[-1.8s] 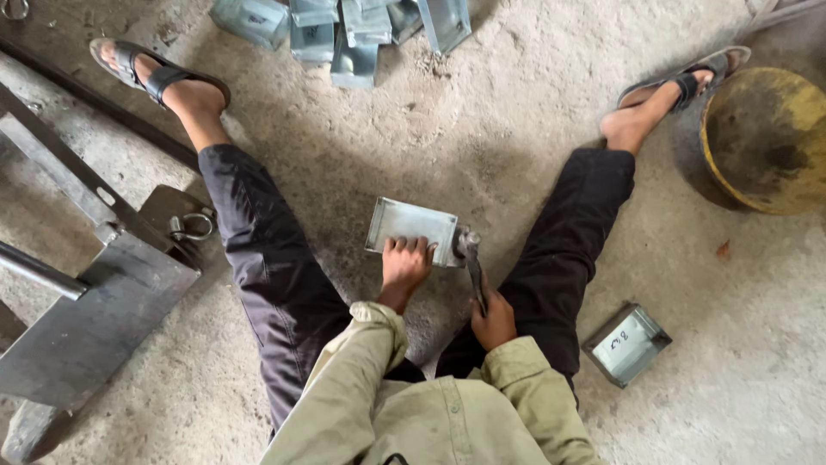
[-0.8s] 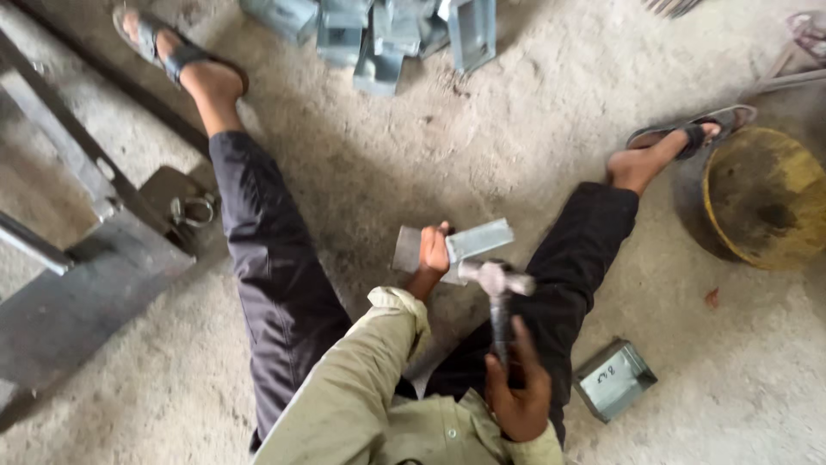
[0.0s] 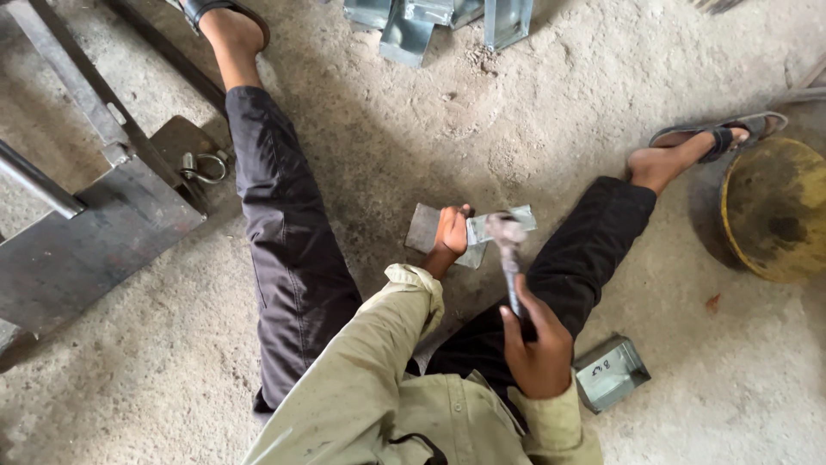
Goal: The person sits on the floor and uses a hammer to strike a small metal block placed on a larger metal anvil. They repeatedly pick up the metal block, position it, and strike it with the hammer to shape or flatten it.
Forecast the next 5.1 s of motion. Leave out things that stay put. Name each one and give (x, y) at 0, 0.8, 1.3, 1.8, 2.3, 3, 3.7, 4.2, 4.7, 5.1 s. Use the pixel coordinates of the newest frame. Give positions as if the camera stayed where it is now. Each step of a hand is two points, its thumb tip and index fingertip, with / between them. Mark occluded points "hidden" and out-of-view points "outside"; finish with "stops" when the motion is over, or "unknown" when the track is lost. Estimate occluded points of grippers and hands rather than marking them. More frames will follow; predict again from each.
ball-peen hammer: (511, 265) (497, 291) (508, 295) (496, 286) (496, 282) (487, 278) (467, 277) (454, 272) (452, 272) (462, 275)
plain sheet-metal box: (497, 227) (413, 247) (448, 220) (428, 204) (431, 216) (433, 220) (437, 221) (439, 211) (438, 221) (437, 225)
left hand: (466, 206)/(469, 218) (454, 225)/(438, 229) (460, 255)/(457, 241) (440, 227)/(435, 223) (465, 233)/(452, 229) (431, 224)/(423, 216) (430, 223)/(434, 203) (432, 223)/(435, 206) (426, 227)/(428, 211) (435, 222)/(429, 204)
right hand: (505, 308)/(518, 281) (491, 317)/(501, 301) (499, 315)/(509, 300) (490, 309)/(499, 294) (491, 305)/(497, 289) (479, 297)/(477, 282) (465, 297)/(463, 301) (454, 294)/(459, 296) (454, 286)/(460, 296) (464, 289)/(467, 299)

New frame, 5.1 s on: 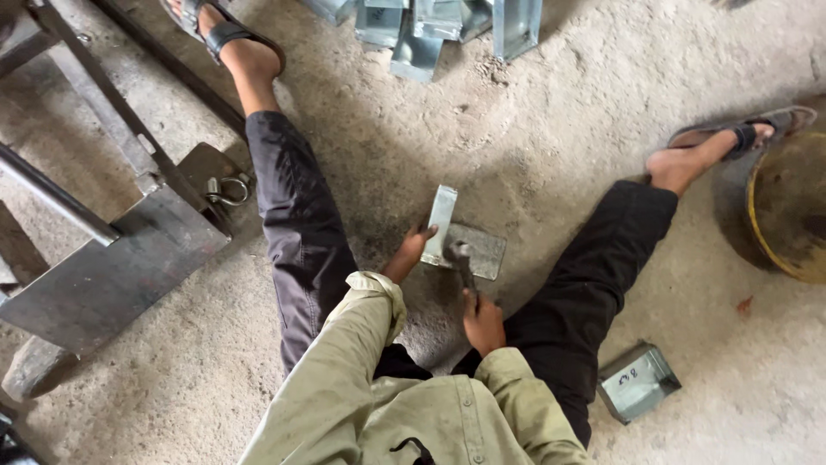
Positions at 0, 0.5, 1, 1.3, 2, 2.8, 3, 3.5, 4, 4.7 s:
ball-peen hammer: (466, 275) (500, 269) (515, 265) (564, 286) (532, 263) (556, 276) (493, 254) (490, 245) (556, 256) (511, 280)
plain sheet-metal box: (440, 225) (421, 203) (446, 240) (447, 237) (445, 236) (486, 234) (488, 234) (490, 234) (447, 239) (447, 228)
left hand: (437, 222)/(431, 204) (431, 216)/(403, 186) (464, 237)/(468, 224) (464, 233)/(466, 225) (463, 233)/(467, 224) (460, 240)/(451, 210) (463, 242)/(456, 213) (464, 241)/(455, 211) (466, 229)/(471, 217) (477, 227)/(466, 215)
right hand: (468, 289)/(472, 298) (499, 284)/(488, 302) (513, 279)/(497, 294) (555, 308)/(534, 313) (528, 284)/(530, 293) (543, 322)/(563, 276) (490, 288)/(503, 250) (493, 278)/(503, 247) (548, 289)/(559, 258) (506, 299)/(508, 279)

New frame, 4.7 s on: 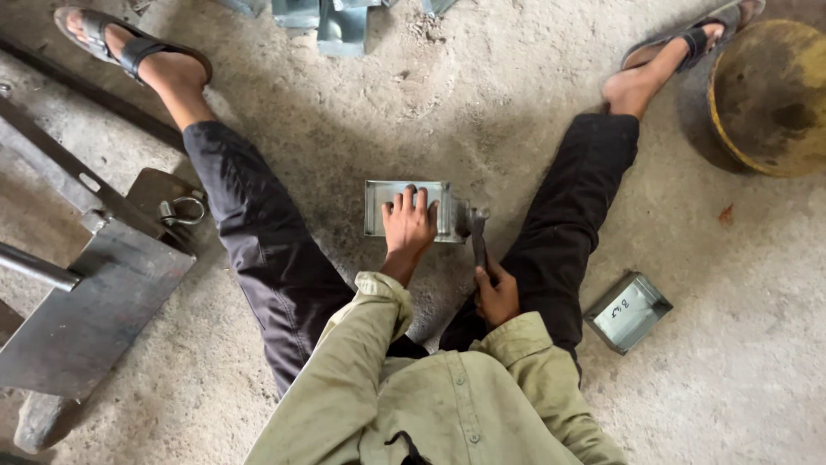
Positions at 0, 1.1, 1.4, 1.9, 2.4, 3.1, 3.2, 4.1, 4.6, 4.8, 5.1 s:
ball-peen hammer: (479, 248) (491, 253) (530, 262) (465, 251) (483, 253) (467, 243) (471, 243) (469, 239) (462, 244) (466, 236) (478, 259)
plain sheet-metal box: (407, 209) (455, 195) (455, 189) (459, 192) (450, 194) (395, 219) (395, 211) (393, 245) outside outside hidden
left hand: (436, 201)/(423, 192) (429, 182)/(424, 189) (420, 200)/(415, 190) (424, 200)/(435, 202) (418, 194)/(424, 191) (429, 191)/(416, 203) (432, 208)/(419, 207) (373, 235)/(356, 206) (271, 83)/(280, 59) (338, 128)/(357, 113) (359, 210)/(380, 207)
right hand: (477, 268)/(477, 247) (488, 291)/(495, 261) (518, 307)/(527, 266) (468, 288)/(472, 253) (483, 284)/(489, 253) (469, 269)/(471, 245) (472, 266)/(468, 247) (472, 264)/(467, 255) (457, 267)/(455, 257) (474, 263)/(474, 249) (610, 279)/(623, 273)

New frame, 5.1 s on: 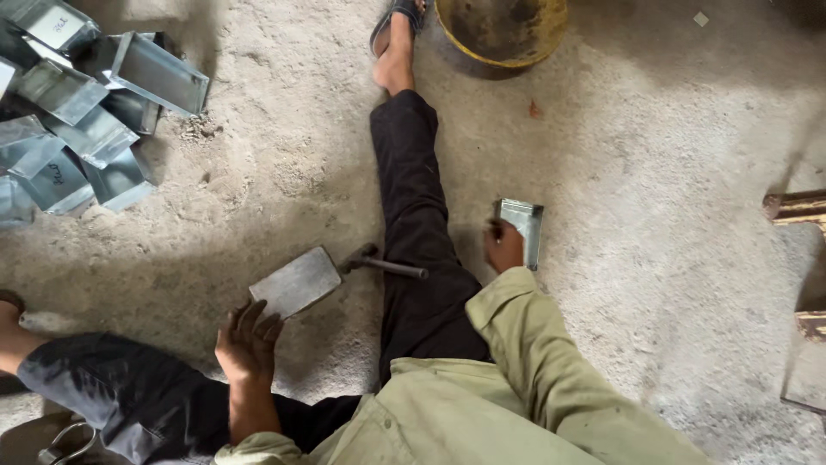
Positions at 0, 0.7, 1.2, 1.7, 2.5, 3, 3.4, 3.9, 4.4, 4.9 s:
ball-peen hammer: (383, 265) (383, 265) (386, 282) (388, 296) (341, 269) (340, 267) (342, 255) (362, 269) (354, 277) (290, 231)
sheet-metal box with black marker writing: (519, 232) (417, 161) (291, 311) (292, 292) (286, 306) (291, 304) (267, 298) (225, 297) (272, 291) (282, 287)
left hand: (225, 319)/(249, 301) (275, 310)/(284, 300) (287, 321)/(268, 313) (273, 284)/(263, 262) (280, 276)/(285, 254) (288, 280)/(294, 260) (286, 274)/(276, 260) (218, 281)/(191, 282) (299, 297)/(246, 278) (314, 308)/(271, 286)
right hand: (483, 228)/(491, 216) (428, 195)/(437, 198) (334, 295)/(338, 293) (367, 289)/(378, 277) (334, 276)/(328, 256) (342, 278)/(336, 258) (335, 268)/(333, 243) (354, 282)/(352, 266) (353, 291)/(349, 272) (288, 244)/(282, 229)

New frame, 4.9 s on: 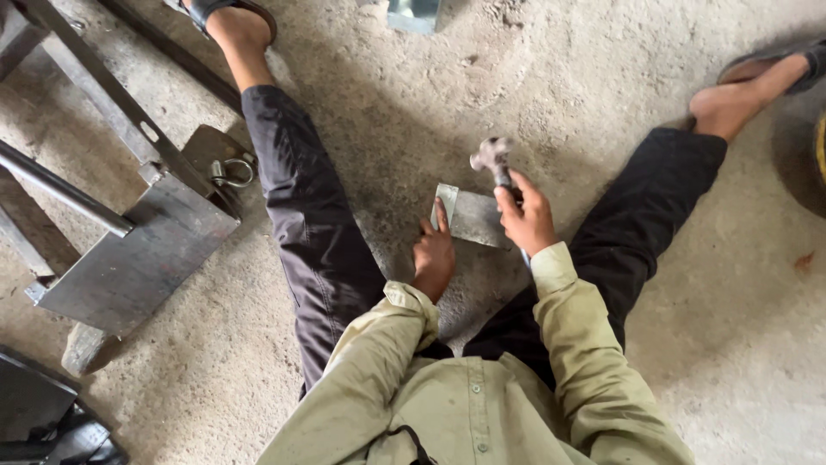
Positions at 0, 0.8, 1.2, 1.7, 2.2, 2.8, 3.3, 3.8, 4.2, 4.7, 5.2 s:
ball-peen hammer: (505, 182) (504, 154) (504, 155) (503, 184) (541, 282) (523, 272) (521, 268) (550, 266) (536, 257) (529, 252) (527, 255)
sheet-metal box with black marker writing: (443, 211) (444, 215) (444, 213) (441, 209) (430, 215) (444, 220) (441, 219) (445, 228) stops
left hand: (446, 246)/(433, 201) (443, 250)/(433, 205) (443, 249)/(433, 204) (438, 245)/(431, 204) (395, 209)/(406, 188) (445, 201)/(444, 175) (457, 214)/(468, 190) (461, 225)/(469, 211) stops
right hand: (498, 194)/(501, 175) (503, 160)/(500, 145) (503, 160)/(505, 146) (500, 191)/(501, 177) (534, 280)/(534, 269) (513, 269)/(515, 257) (510, 267)/(509, 264) (541, 272)/(568, 247) (528, 266)/(548, 242) (520, 256)/(537, 232) (518, 267)/(532, 243)

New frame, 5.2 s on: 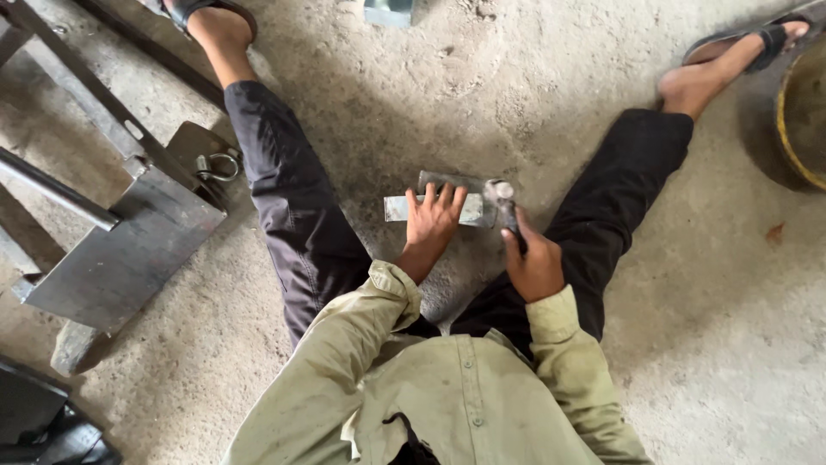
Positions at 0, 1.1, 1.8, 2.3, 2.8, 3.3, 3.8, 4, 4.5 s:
ball-peen hammer: (510, 220) (510, 222) (504, 239) (501, 241) (511, 230) (527, 245) (520, 249) (530, 249) (529, 218)
sheet-metal box with black marker writing: (434, 208) (427, 202) (421, 197) (425, 196) (429, 204) (431, 202) (450, 187) (444, 207) (429, 214)
left hand: (449, 199)/(455, 183) (441, 186)/(448, 162) (462, 187)/(449, 195) (470, 176)/(448, 194) (470, 180)/(450, 193) (472, 184)/(453, 198) (456, 216)/(446, 217) (427, 193)/(398, 176) (437, 189)/(467, 171)
right hand: (501, 232)/(514, 207) (505, 231)/(517, 210) (495, 253)/(507, 233) (497, 257)/(506, 232) (501, 243)/(509, 222) (516, 257)/(535, 236) (510, 261)/(519, 245) (521, 262)/(531, 244) (520, 235)/(538, 217)

